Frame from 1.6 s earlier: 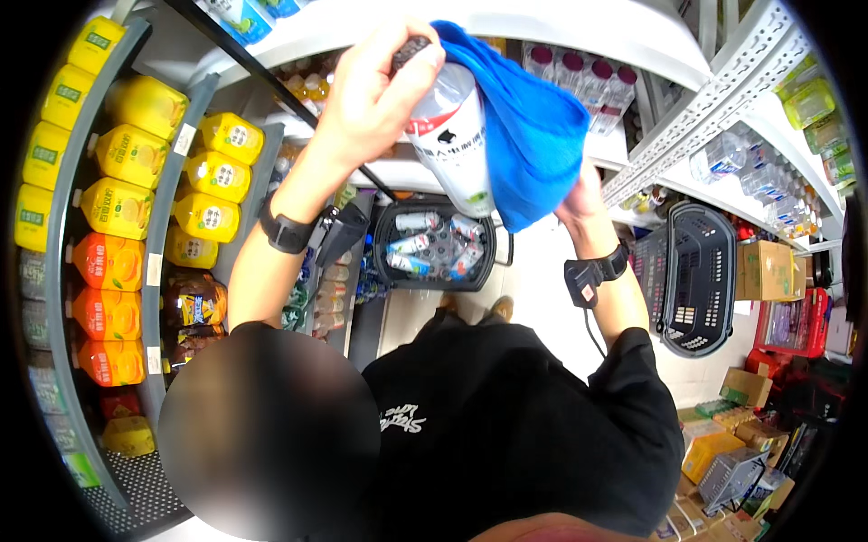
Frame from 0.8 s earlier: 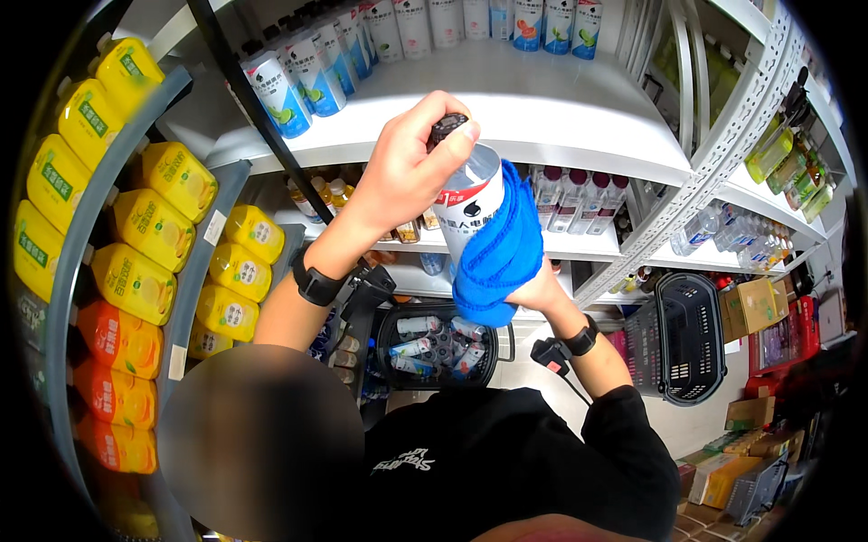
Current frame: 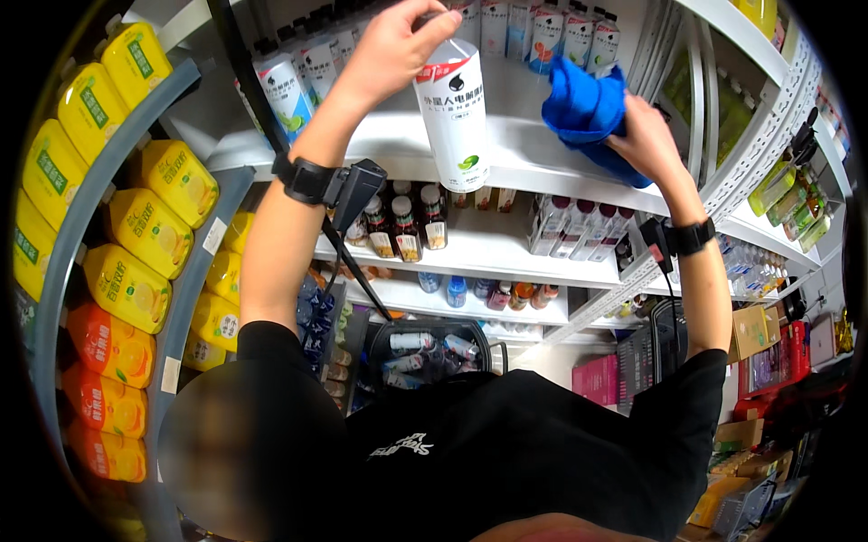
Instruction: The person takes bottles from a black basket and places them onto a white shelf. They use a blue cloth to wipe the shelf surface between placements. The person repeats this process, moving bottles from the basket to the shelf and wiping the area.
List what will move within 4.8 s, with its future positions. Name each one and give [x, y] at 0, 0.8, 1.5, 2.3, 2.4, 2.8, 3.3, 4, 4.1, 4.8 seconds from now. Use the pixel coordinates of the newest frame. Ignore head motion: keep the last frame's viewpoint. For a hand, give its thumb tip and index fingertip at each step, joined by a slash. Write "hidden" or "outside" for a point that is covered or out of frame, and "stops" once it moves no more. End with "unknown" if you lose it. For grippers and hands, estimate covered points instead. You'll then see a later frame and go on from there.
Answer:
blue cloth: [589, 111] [564, 129] [564, 129] [564, 129] [564, 129] [564, 129] [580, 128] [564, 303] [554, 319] [551, 436]
white-label lime drink bottle: [453, 108] [490, 80] [442, 63] [387, 46] [387, 46] [398, 49] stops
left hand: [451, 23]/[449, 27] [481, 58]/[472, 40] [412, 109]/[402, 109] [407, 111]/[396, 116] [408, 111]/[397, 117] [408, 111]/[398, 118] [408, 108]/[399, 115] [432, 304]/[431, 304] [438, 319]/[437, 318] [477, 359]/[480, 355]
right hand: [609, 137]/[611, 98] [500, 88]/[492, 6] [471, 74]/[453, 5] [402, 43]/[387, 13] [400, 42]/[386, 11] [404, 36]/[397, 3] [585, 142]/[587, 104] [614, 324]/[628, 295] [597, 341]/[607, 313] [566, 448]/[568, 431]

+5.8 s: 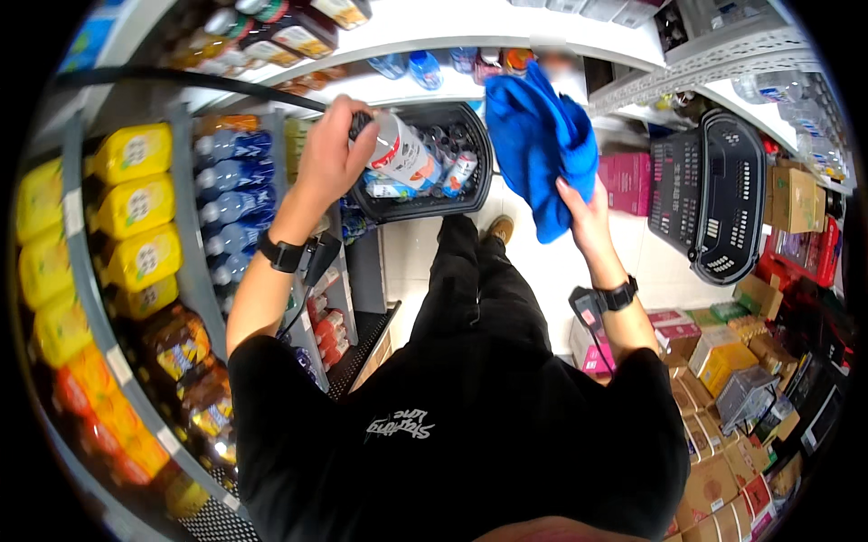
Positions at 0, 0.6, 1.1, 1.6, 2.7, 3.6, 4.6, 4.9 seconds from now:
blue cloth: [541, 142] [381, 111] [172, 33] hidden hidden hidden [469, 118] [484, 175]
blue-and-white grapefruit drink bottle: [401, 153] [125, 372] hidden hidden hidden hidden hidden hidden
left hand: [374, 125]/[366, 113] [76, 133]/[99, 62] unknown
right hand: [555, 184]/[558, 157] [346, 235]/[306, 55] [208, 181]/[194, 5] unknown

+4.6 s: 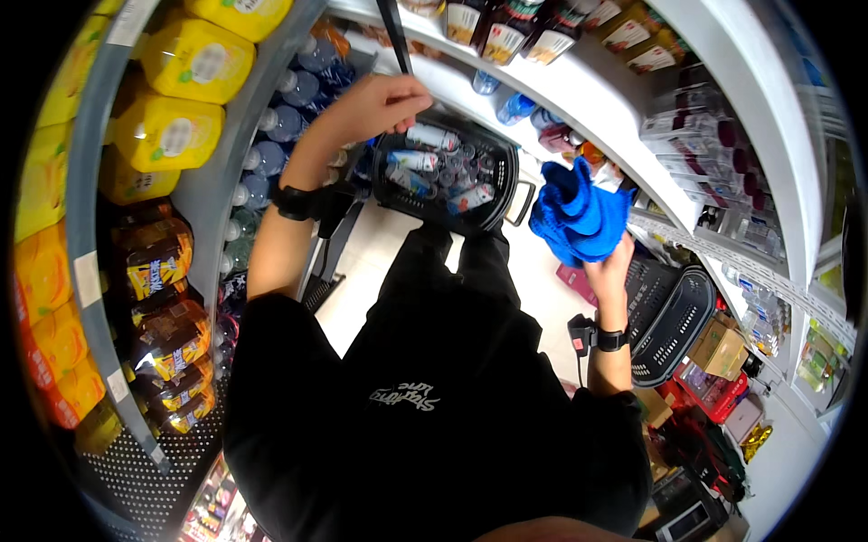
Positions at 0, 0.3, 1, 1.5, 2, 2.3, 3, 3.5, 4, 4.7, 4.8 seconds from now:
blue cloth: [579, 214] [533, 238] [539, 260] [538, 265] [533, 236] [556, 170] [778, 256] [774, 293] hidden hidden hidden
blue-and-white lime drink bottle: [411, 182] [411, 182] [411, 182] [407, 187] [413, 172] [419, 132] hidden [821, 247] hidden hidden hidden
left hand: [426, 106]/[430, 107] [402, 174]/[397, 169] [391, 171]/[389, 163] [383, 180]/[382, 174] [406, 174]/[402, 165] [405, 102]/[396, 95] unknown
right hand: [579, 238]/[588, 219] [544, 257]/[545, 238] [538, 269]/[539, 254] [540, 272]/[541, 257] [541, 252]/[543, 235] [558, 193]/[565, 160] [703, 248]/[777, 182] [713, 264]/[776, 233] unknown

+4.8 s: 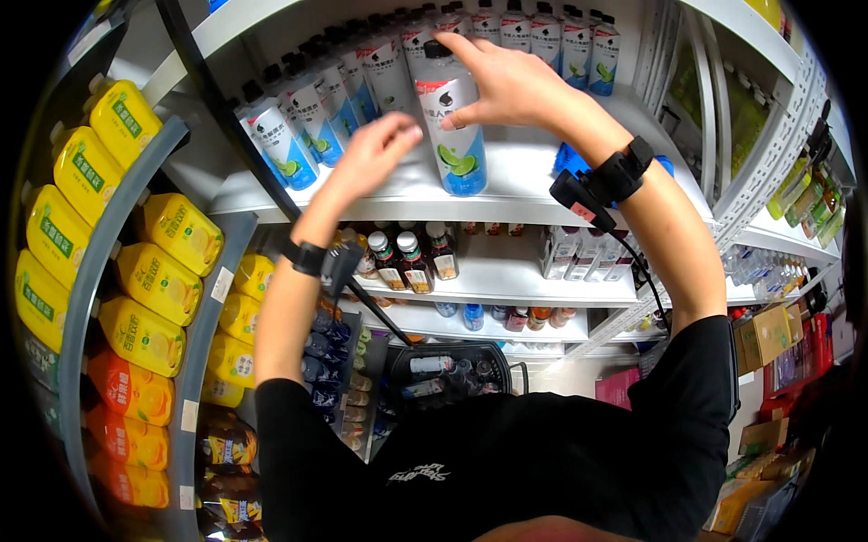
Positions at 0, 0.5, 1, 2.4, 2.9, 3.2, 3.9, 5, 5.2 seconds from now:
blue cloth: [583, 163] [583, 163] [583, 163] [583, 163] [603, 166] [594, 181] [529, 374] [566, 453] [567, 444]
blue-and-white lime drink bottle: [452, 125] [488, 99] [585, 74] [616, 72] stops
left hand: [419, 132]/[416, 126] [410, 149]/[409, 153] [409, 153]/[406, 159] [411, 158]/[405, 164] [411, 155]/[406, 158] [416, 152]/[413, 153] [421, 377]/[419, 376] [491, 391]/[489, 382] [482, 398]/[482, 389]
right hand: [453, 113]/[447, 35] [482, 88]/[484, 23] [584, 65]/[588, 17] [627, 45]/[636, 12] [609, 224]/[608, 152] [624, 217]/[610, 167] [570, 381]/[567, 367] [582, 460]/[580, 447] [584, 454]/[583, 441]

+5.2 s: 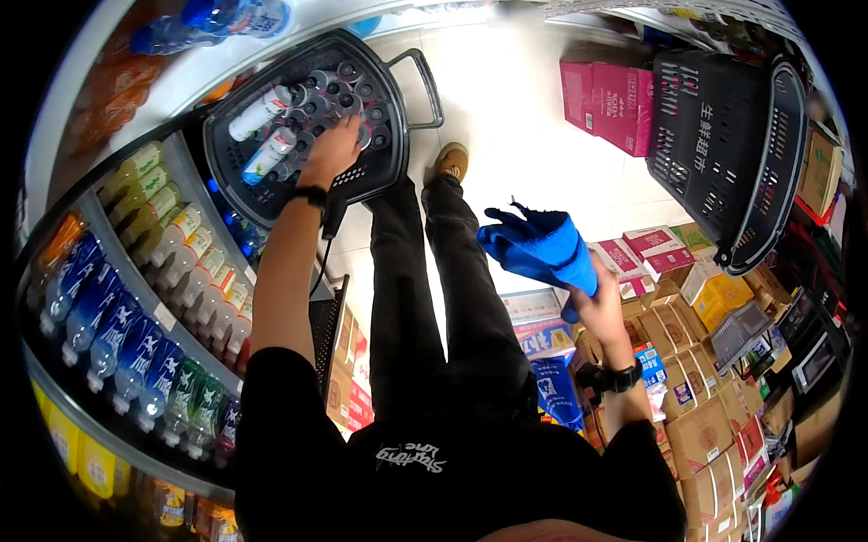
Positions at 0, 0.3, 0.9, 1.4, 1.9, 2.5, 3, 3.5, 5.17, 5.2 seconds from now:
blue cloth: [540, 249] [538, 229] hidden hidden hidden hidden hidden hidden [543, 279] [517, 256]
blue-and-white grapefruit drink bottle: [358, 134] [293, 175] hidden hidden hidden hidden hidden hidden hidden hidden
left hand: [358, 140]/[353, 123] [284, 195]/[269, 168] unknown

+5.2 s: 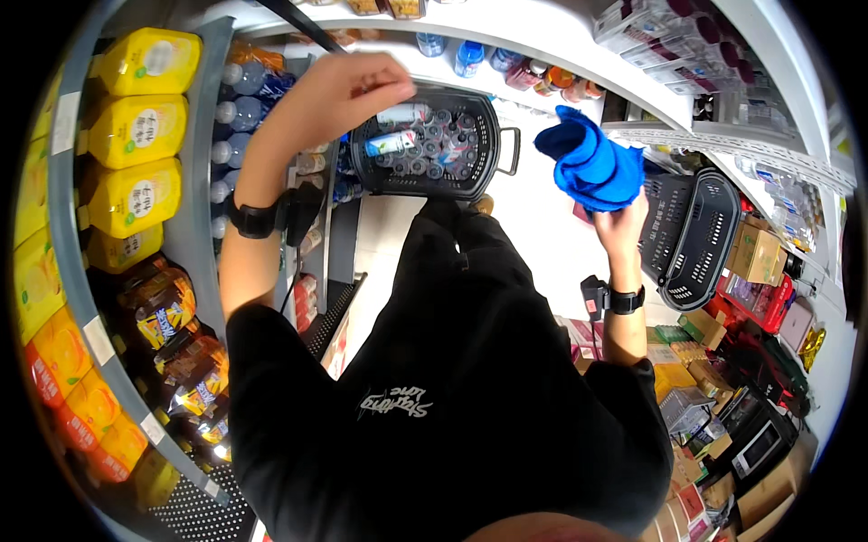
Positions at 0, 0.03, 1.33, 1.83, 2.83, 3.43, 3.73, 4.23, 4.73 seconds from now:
blue cloth: [593, 163] [584, 167] [540, 243] [556, 182] [699, 93] hidden hidden [804, 72] hidden
blue-and-white coconut drink bottle: [392, 142] [392, 142] [395, 142] [455, 126] [803, 100] hidden hidden hidden hidden
left hand: [407, 86]/[412, 74] [398, 98]/[400, 93] [411, 147]/[415, 140] [444, 132]/[435, 106] unknown
right hand: [592, 191]/[608, 171] [583, 196]/[599, 174] [542, 263]/[547, 244] [550, 214]/[565, 183] [581, 129]/[668, 56] unknown

